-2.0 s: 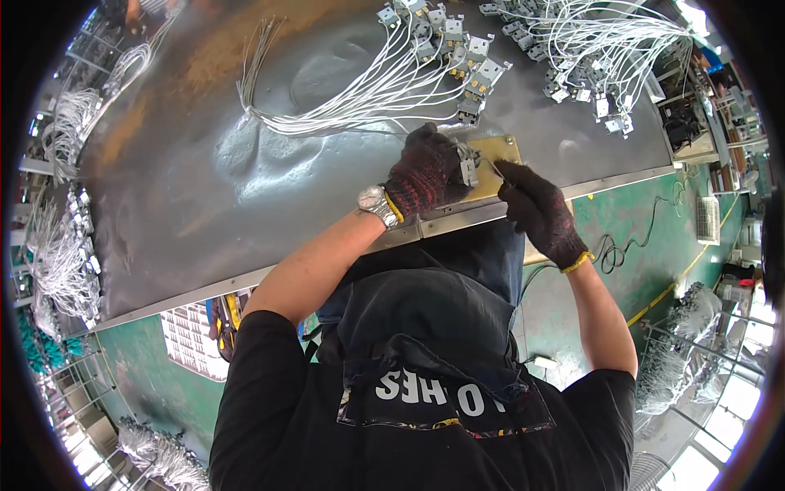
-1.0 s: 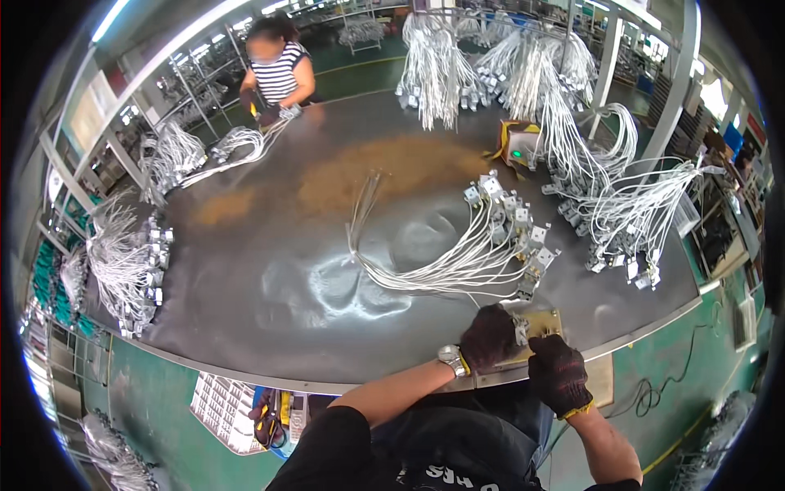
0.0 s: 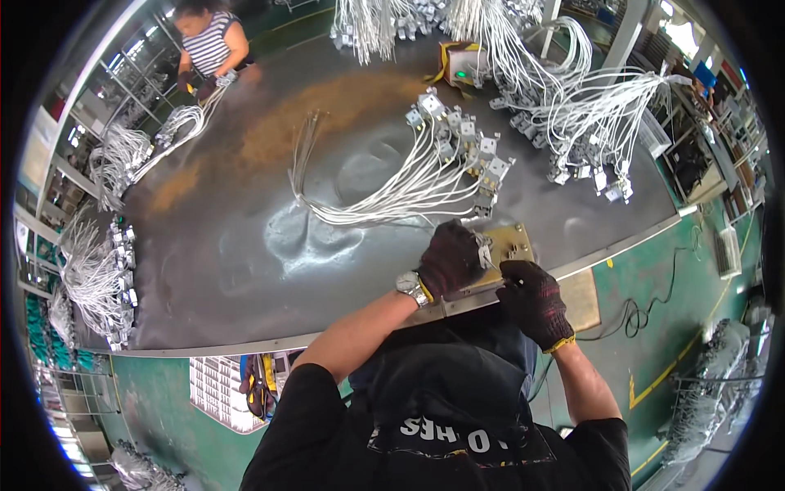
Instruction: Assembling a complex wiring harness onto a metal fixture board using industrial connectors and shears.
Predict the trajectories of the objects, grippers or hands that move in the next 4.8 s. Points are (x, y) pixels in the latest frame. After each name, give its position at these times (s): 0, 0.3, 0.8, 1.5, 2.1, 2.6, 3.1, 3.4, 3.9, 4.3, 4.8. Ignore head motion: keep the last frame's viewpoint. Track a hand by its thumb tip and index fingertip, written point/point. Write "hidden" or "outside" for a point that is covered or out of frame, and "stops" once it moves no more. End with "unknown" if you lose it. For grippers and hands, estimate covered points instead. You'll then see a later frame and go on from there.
tied bundle of white wires with metal connectors: (411, 190) (404, 186) (403, 180) (395, 173) (401, 184) stops
small thin metal hand tool: (497, 266) (512, 255) (499, 195) (487, 215) (494, 230) (487, 235) (478, 251) (504, 250) (493, 262) stops
left hand: (485, 264)/(481, 255) (486, 290)/(476, 252) (456, 285)/(454, 260) (453, 254)/(433, 235) (455, 277)/(448, 258) (459, 278)/(456, 257) (479, 266)/(479, 241) (481, 267)/(477, 244) (484, 266)/(480, 250) (484, 269)/(478, 251) (469, 279)/(472, 244)
right hand: (506, 287)/(506, 266) (513, 275)/(504, 266) (484, 215)/(479, 209) (470, 242)/(469, 241) (486, 255)/(492, 251) (483, 258)/(490, 251) (479, 270)/(480, 258) (512, 270)/(507, 248) (516, 281)/(506, 263) unknown

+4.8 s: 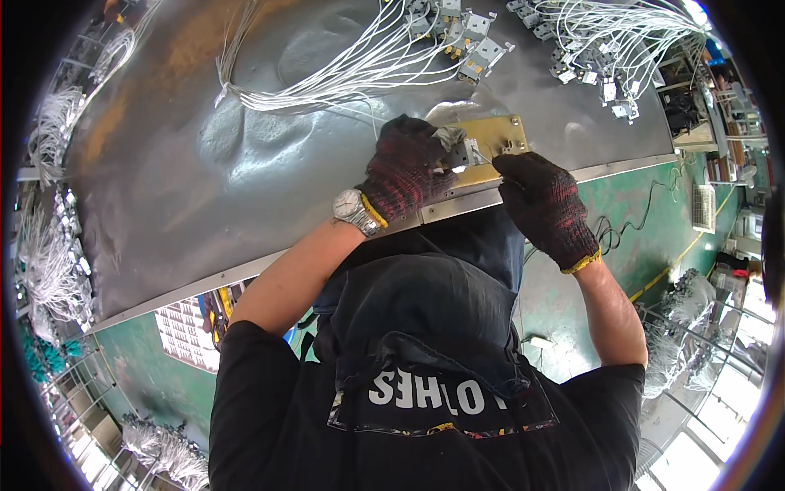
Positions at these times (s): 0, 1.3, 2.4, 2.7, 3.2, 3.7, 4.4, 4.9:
small thin metal hand tool: (488, 161) (484, 157) (487, 158) (488, 154) (507, 137) (494, 53) (499, 127) (483, 139)
left hand: (451, 180)/(456, 136) (471, 174)/(469, 143) (470, 162)/(469, 141) (473, 165)/(457, 148) (470, 167)/(469, 141) (414, 223)/(396, 186) (446, 190)/(435, 144) (460, 167)/(455, 132)
right hand: (511, 183)/(501, 163) (512, 185)/(504, 162) (508, 184)/(500, 161) (507, 178)/(500, 159) (510, 161)/(512, 137) (481, 76)/(476, 57) (472, 155)/(475, 149) (459, 163)/(465, 158)

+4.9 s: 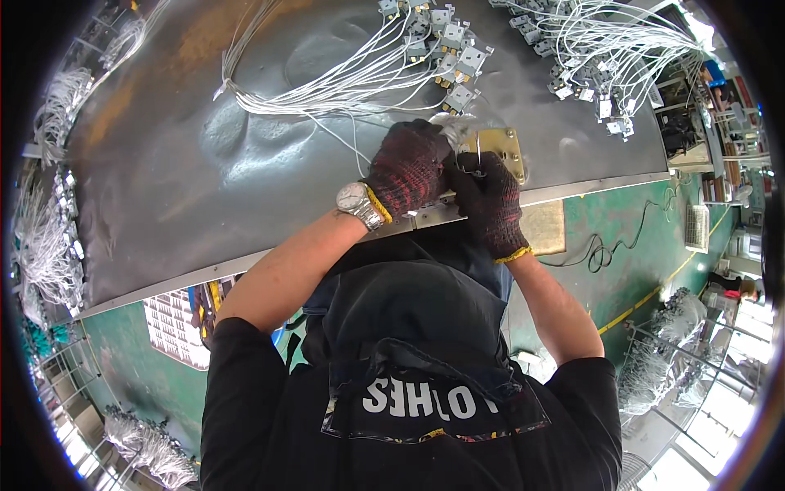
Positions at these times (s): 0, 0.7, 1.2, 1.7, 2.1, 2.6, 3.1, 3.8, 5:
small thin metal hand tool: (478, 150) (480, 166) (477, 164) (504, 140) (505, 54) (492, 136) (474, 146) (494, 166) (480, 164)
left hand: (455, 176)/(452, 142) (461, 173)/(454, 147) (465, 167)/(457, 145) (468, 182)/(455, 149) (419, 228)/(399, 212) (440, 192)/(421, 156) (444, 197)/(426, 167) (457, 180)/(462, 150) (462, 168)/(461, 156)
right hand: (454, 172)/(460, 167) (501, 195)/(492, 170) (497, 183)/(489, 165) (505, 167)/(508, 141) (485, 81)/(487, 62) (461, 168)/(463, 157) (455, 167)/(460, 160) (509, 192)/(502, 169) (497, 183)/(491, 168)

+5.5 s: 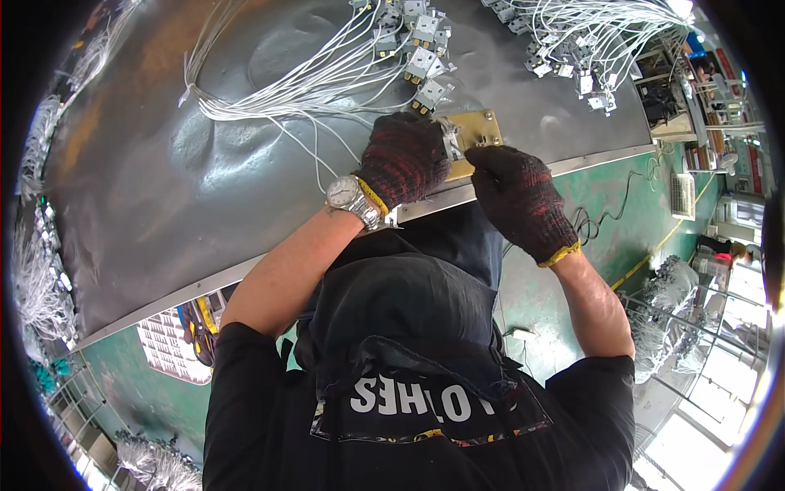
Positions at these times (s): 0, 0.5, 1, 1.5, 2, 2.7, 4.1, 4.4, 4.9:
tied bundle of white wires with metal connectors: (329, 83) (328, 84) (332, 79) (316, 73) (326, 68) (326, 71) (331, 68) (329, 69) (320, 75)
small thin metal hand tool: (460, 151) (463, 151) (457, 106) (436, 95) (456, 119) (446, 130) (454, 150) (472, 133) (434, 77)
left hand: (441, 162)/(444, 137) (440, 164)/(437, 144) (431, 198)/(395, 188) (408, 165)/(380, 145) (416, 186)/(399, 159) (425, 180)/(410, 143) (440, 159)/(430, 138) (445, 169)/(439, 136) (416, 195)/(388, 175)
right hand: (481, 169)/(473, 152) (483, 171)/(477, 152) (445, 124)/(453, 95) (423, 124)/(423, 120) (446, 149)/(450, 146) (442, 156)/(450, 147) (475, 173)/(466, 155) (480, 163)/(480, 129) (430, 99)/(430, 74)

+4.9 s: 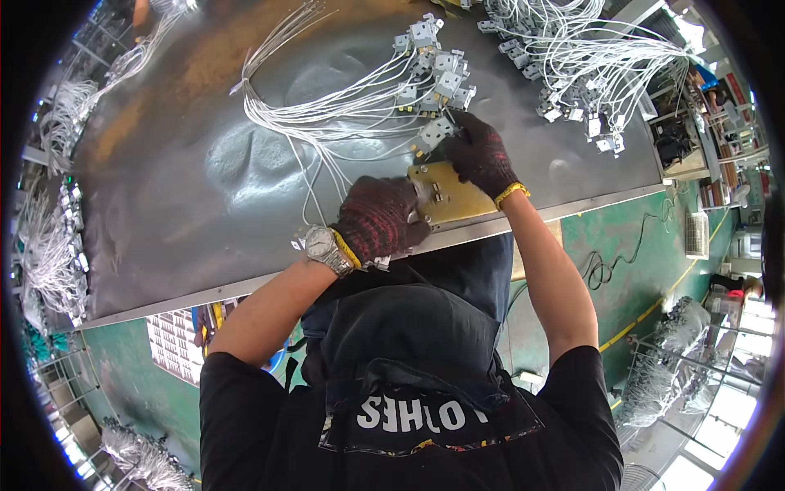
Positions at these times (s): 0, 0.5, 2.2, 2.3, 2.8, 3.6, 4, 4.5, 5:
tied bundle of white wires with metal connectors: (350, 112) (352, 116) (363, 120) stops
small thin metal hand tool: (451, 120) (471, 155) (469, 200) (469, 196) (473, 192) (480, 141) (480, 166) (475, 168) (469, 167)
left hand: (429, 229)/(405, 210) (432, 232)/(412, 183) (454, 205)/(463, 180) (453, 202)/(458, 179) (457, 207)/(455, 181) (439, 211)/(412, 189) (432, 220)/(418, 189) (443, 203)/(431, 180) (439, 202)/(426, 179)
right hand: (446, 141)/(448, 117) (454, 184)/(456, 176) (489, 223)/(481, 204) (485, 217)/(479, 200) (489, 214)/(488, 192) (461, 164)/(463, 154) (460, 194)/(463, 185) stops

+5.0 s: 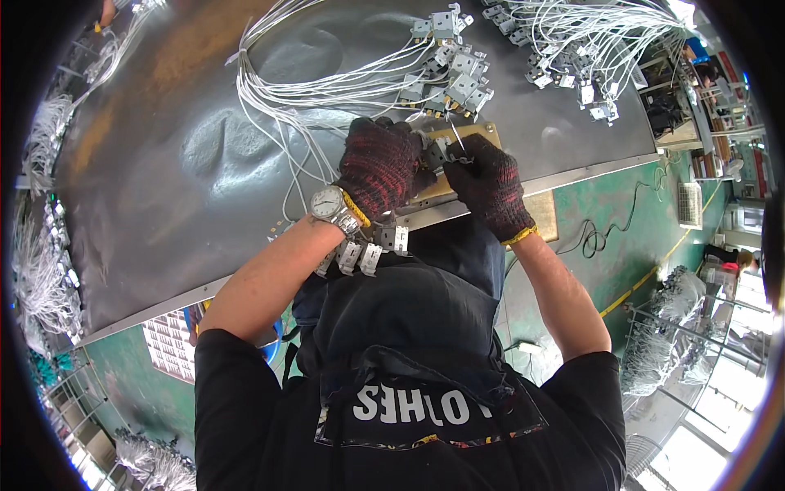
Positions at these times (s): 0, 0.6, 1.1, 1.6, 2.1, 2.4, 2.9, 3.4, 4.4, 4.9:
small thin metal hand tool: (457, 137) (446, 156) (467, 154) (460, 170) (459, 165) (464, 172) (495, 134) (475, 111) (461, 135) (457, 140)
left hand: (427, 176)/(412, 152) (430, 183)/(419, 153) (439, 180)/(430, 153) (442, 178)/(437, 150) (441, 174)/(438, 151) (442, 180)/(441, 150) (432, 204)/(406, 185) (413, 181)/(394, 142) (424, 193)/(412, 154) (424, 180)/(413, 145)
right hand: (451, 163)/(454, 154) (446, 177)/(447, 163) (485, 188)/(481, 163) (485, 194)/(472, 174) (479, 183)/(471, 168) (478, 194)/(475, 161) (482, 166)/(484, 140) (454, 133)/(454, 125) (443, 168)/(450, 165) (439, 173)/(445, 166)

